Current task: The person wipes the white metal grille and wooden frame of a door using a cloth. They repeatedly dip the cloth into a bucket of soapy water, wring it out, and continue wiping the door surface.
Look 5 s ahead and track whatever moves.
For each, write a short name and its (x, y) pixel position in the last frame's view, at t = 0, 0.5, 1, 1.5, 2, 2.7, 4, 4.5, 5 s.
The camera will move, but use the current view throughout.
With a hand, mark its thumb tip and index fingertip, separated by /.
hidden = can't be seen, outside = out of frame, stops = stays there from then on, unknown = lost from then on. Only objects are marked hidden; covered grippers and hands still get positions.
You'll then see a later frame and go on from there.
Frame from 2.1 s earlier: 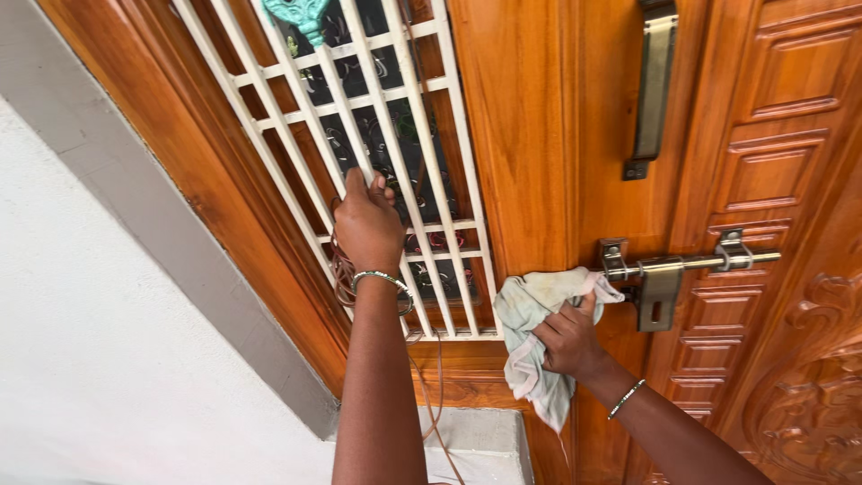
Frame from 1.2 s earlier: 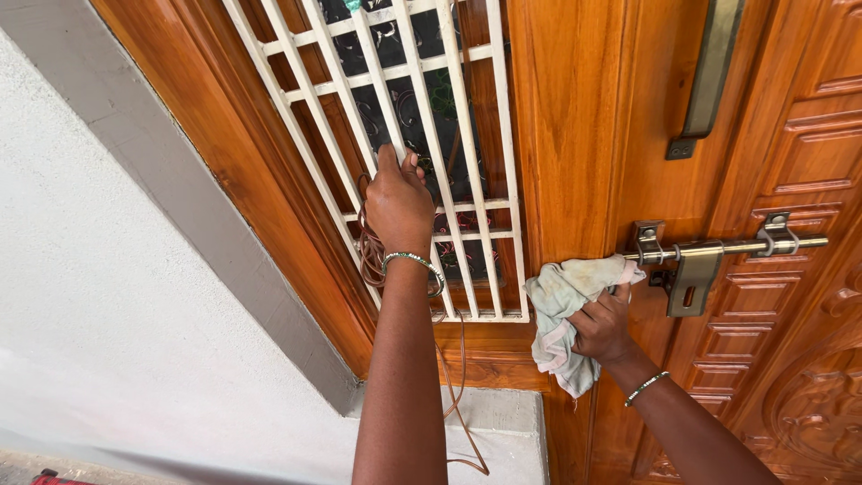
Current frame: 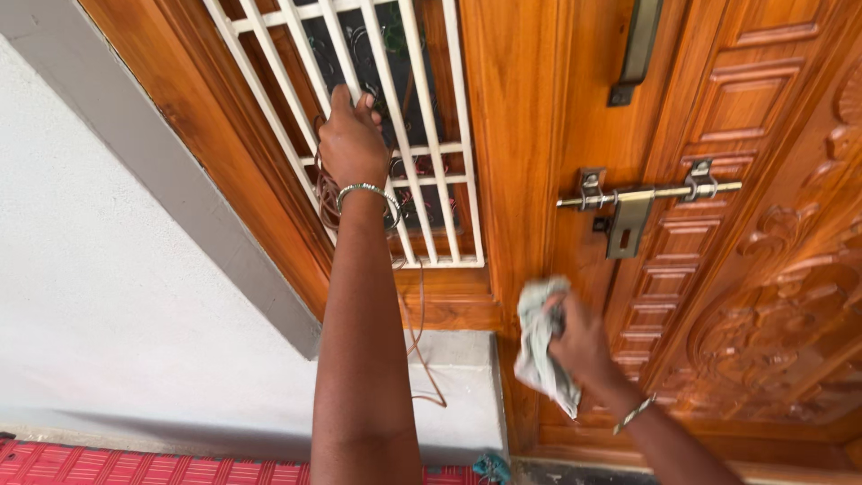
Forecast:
pale green cloth: (541, 344) (506, 175) (517, 180) (527, 196) (528, 241) (483, 383) outside outside outside
left hand: (362, 97)/(360, 106) (374, 114)/(375, 112) (378, 121)/(380, 115) (392, 122)/(382, 103) (394, 132)/(383, 118) outside outside outside outside
right hand: (547, 322)/(546, 309) (493, 198)/(489, 168) (510, 199)/(501, 176) (520, 216)/(512, 188) (521, 251)/(518, 222) (491, 382)/(477, 368) outside outside outside

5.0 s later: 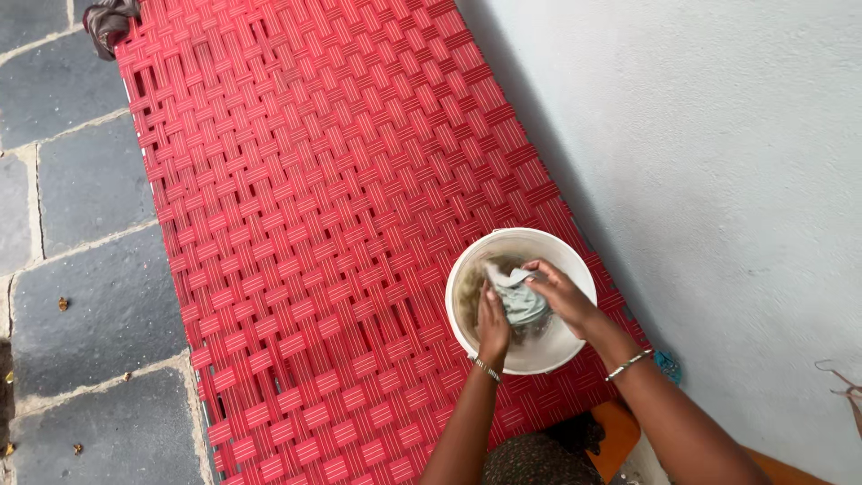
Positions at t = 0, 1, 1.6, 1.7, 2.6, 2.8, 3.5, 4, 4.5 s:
pale green cloth: (516, 295) (507, 317) (523, 334) (524, 336) (520, 334) (597, 360) outside outside outside
left hand: (492, 294)/(486, 284) (488, 290)/(498, 290) (538, 338)/(551, 339) (546, 345)/(549, 345) (564, 344)/(545, 338) (598, 354)/(579, 333) unknown
right hand: (527, 280)/(517, 273) (500, 275)/(493, 289) (505, 335)/(494, 317) (507, 337)/(495, 324) (516, 336)/(522, 321) (620, 378)/(622, 367) outside outside unknown

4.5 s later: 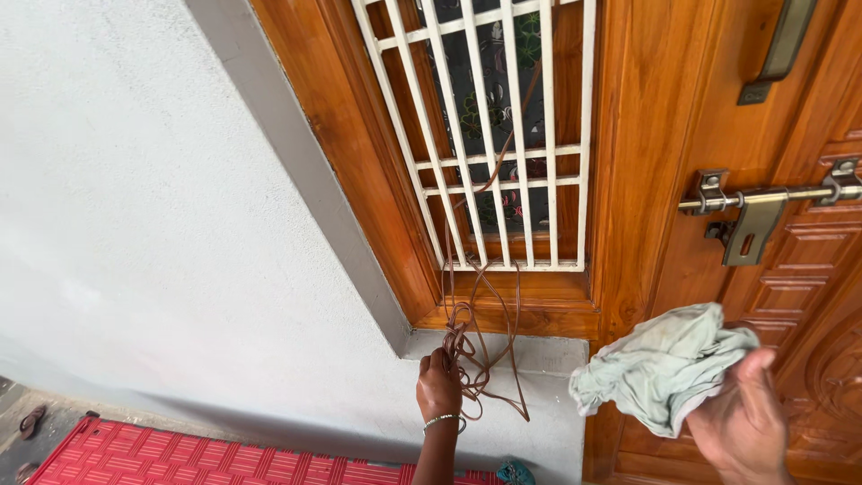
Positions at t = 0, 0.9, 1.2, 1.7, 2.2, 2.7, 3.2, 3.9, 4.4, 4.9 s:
pale green cloth: (660, 366) outside outside (380, 226) (325, 46) (419, 243) (378, 12) (402, 86) (403, 88) (386, 91)
bundle of brown wire: (465, 357) (435, 295) stops
left hand: (456, 366)/(445, 356) (327, 225)/(342, 213) (312, 217)/(333, 211) (296, 202)/(298, 167) (300, 187)/(303, 164) (329, 187)/(332, 148) (326, 179)/(330, 149) (315, 203)/(327, 168) (316, 196)/(328, 183) (318, 197)/(326, 193)
right hand: (761, 353)/(704, 326) outside (232, 9)/outside (373, 239)/(358, 214) (301, 63)/(301, 5) (417, 260)/(405, 228) (367, 34)/outside (395, 89)/(372, 27) (405, 78)/(345, 27) (379, 95)/(316, 30)

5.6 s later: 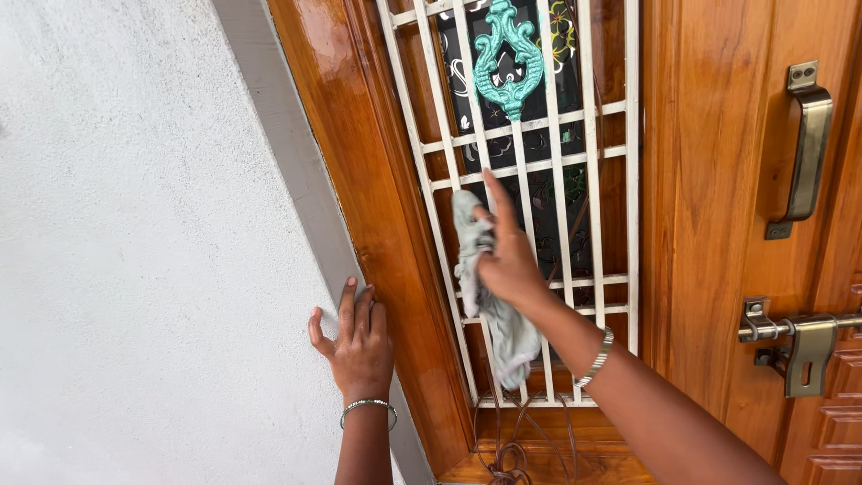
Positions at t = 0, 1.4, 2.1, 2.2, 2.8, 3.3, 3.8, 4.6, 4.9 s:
pale green cloth: (488, 290) (495, 275) (499, 254) (487, 262) (490, 291) (450, 282) (458, 306) (478, 309) (543, 256)
right hand: (479, 258)/(493, 179) (491, 198)/(504, 120) (457, 151)/(522, 89) (480, 172)/(505, 95) (498, 208)/(505, 143) (431, 184)/(432, 146) (432, 220)/(441, 165) (497, 231)/(503, 169) (522, 144)/(558, 101)

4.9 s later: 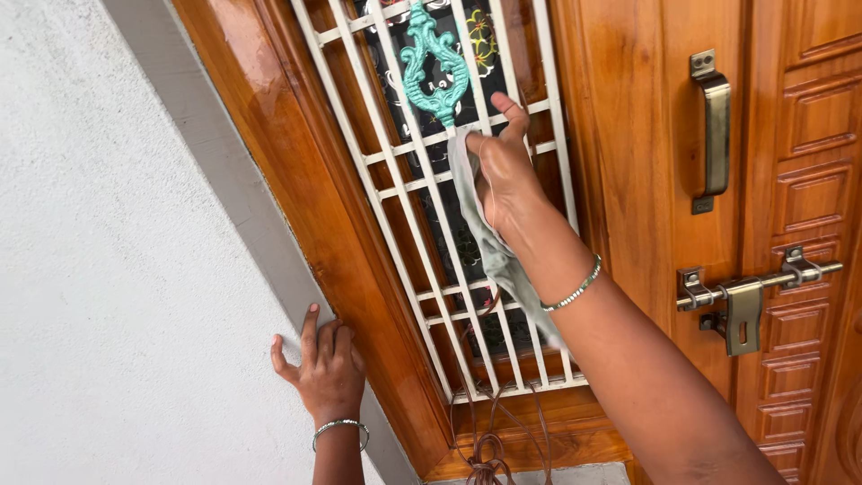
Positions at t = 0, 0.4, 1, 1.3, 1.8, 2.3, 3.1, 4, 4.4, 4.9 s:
pale green cloth: (496, 249) (473, 271) (516, 273) (516, 256) (521, 273) (542, 248) (560, 218) (575, 300) (579, 277) (580, 309)
left hand: (337, 334)/(345, 335) (337, 332)/(346, 336) (336, 332)/(347, 334) (331, 327)/(341, 331) (340, 326)/(350, 332) (341, 326)/(352, 332) (337, 324)/(348, 329) (336, 319)/(348, 327) (339, 321)/(353, 330) (335, 315)/(344, 330)
right hand: (465, 146)/(496, 103) (447, 210)/(415, 164) (517, 217)/(525, 129) (480, 139)/(544, 62) (519, 197)/(449, 164) (487, 167)/(503, 82) (564, 123)/(540, 61) (608, 237)/(561, 211) (589, 203)/(573, 179) (601, 251)/(590, 239)

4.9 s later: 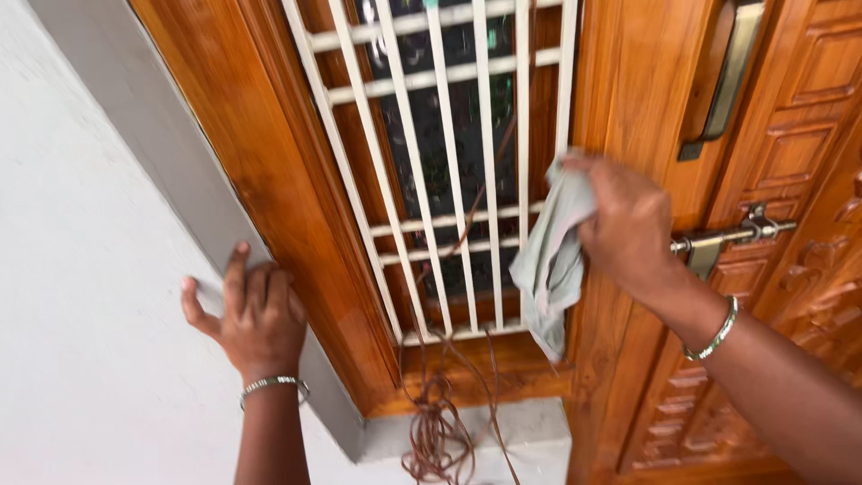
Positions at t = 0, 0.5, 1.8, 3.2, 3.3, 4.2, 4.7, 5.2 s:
pale green cloth: (552, 256) (500, 186) (602, 400) (486, 211) (496, 217) (473, 202) (475, 199) (477, 223)
left hand: (269, 270)/(282, 287) (276, 272)/(287, 283) (534, 390)/(532, 380) (447, 113)/(460, 116) (461, 123)/(454, 114) (502, 205)/(481, 187) (512, 181)/(476, 176) (511, 234)/(465, 217)
right hand: (577, 192)/(568, 177) (520, 72)/(510, 67) (618, 310)/(560, 252) (555, 129)/(556, 104) (555, 126)/(556, 103) (574, 116)/(571, 94) (568, 109)/(572, 92) (574, 111)/(571, 94)

